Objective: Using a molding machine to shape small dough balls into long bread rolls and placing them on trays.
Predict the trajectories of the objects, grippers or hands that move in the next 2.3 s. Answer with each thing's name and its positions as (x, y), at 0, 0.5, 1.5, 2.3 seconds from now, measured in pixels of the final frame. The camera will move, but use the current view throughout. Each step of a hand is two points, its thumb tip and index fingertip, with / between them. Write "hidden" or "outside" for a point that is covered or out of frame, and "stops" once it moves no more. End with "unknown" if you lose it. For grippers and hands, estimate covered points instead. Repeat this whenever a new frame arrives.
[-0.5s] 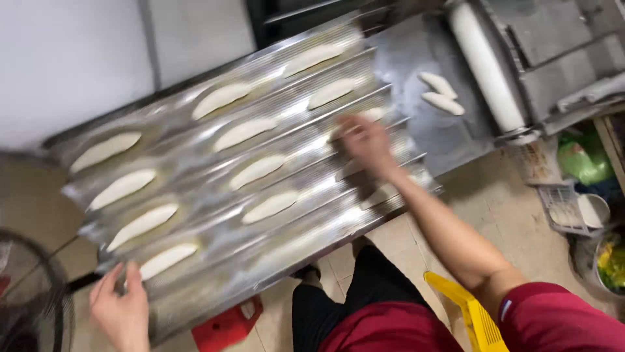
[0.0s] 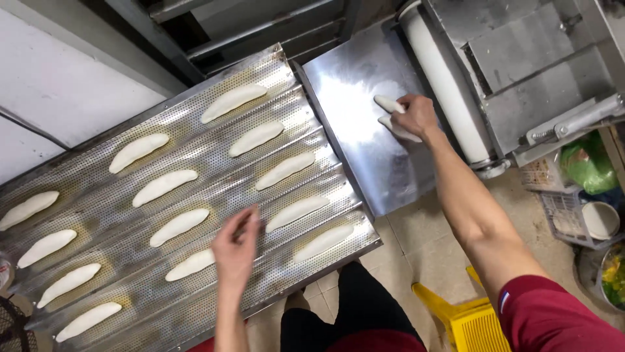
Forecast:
long white dough roll: (393, 106) (218, 258) outside outside
long white dough roll: (399, 129) (399, 129) (399, 129) (378, 154)
left hand: (256, 219)/(256, 208) (231, 229)/(246, 220) outside (334, 225)/(317, 199)
right hand: (395, 113)/(398, 102) (263, 249)/(247, 213) (187, 309)/(171, 305) (390, 150)/(383, 155)

